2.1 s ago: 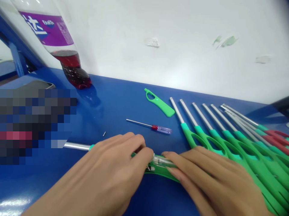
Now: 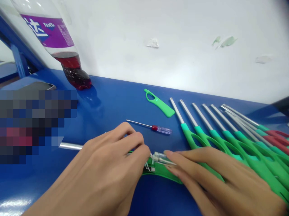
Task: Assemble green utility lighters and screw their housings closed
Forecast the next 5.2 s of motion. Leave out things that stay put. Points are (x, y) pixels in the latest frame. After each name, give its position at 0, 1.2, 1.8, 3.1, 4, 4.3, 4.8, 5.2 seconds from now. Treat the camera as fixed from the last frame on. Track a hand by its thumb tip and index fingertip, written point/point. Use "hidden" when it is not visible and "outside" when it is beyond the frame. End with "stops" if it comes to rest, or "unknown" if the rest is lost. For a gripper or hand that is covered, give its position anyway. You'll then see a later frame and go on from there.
open green utility lighter with metal nozzle: (145, 167) (139, 166) (142, 164) stops
left hand: (132, 154)/(146, 164) (110, 166)/(132, 156) (133, 166)/(143, 167) (127, 168)/(136, 175) (128, 166)/(144, 170) (129, 166)/(145, 169) (125, 169)/(146, 162) (132, 167)/(145, 167)
right hand: (181, 164)/(168, 157) (178, 162)/(164, 155) (175, 159)/(162, 155) (174, 165)/(160, 156) (171, 163)/(160, 154) (173, 165)/(160, 155) (174, 161)/(162, 156) (183, 168)/(165, 161)

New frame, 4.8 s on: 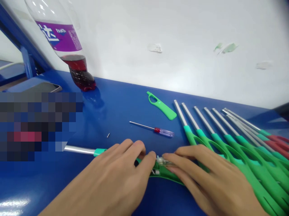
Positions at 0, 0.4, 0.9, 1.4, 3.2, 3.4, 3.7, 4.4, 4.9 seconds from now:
clear plastic fuel tank: (165, 161) (166, 161) (165, 160) (164, 163) (161, 168) stops
left hand: (129, 170)/(149, 163) (135, 168)/(147, 168) (136, 168)/(146, 170) (133, 167)/(145, 171) unknown
right hand: (177, 162)/(164, 157) (186, 169)/(168, 162) (174, 165)/(165, 155) (174, 167)/(163, 157) (170, 175)/(159, 160) (172, 173)/(161, 162) (170, 174)/(160, 162) (170, 175)/(159, 162) (172, 176)/(161, 164)

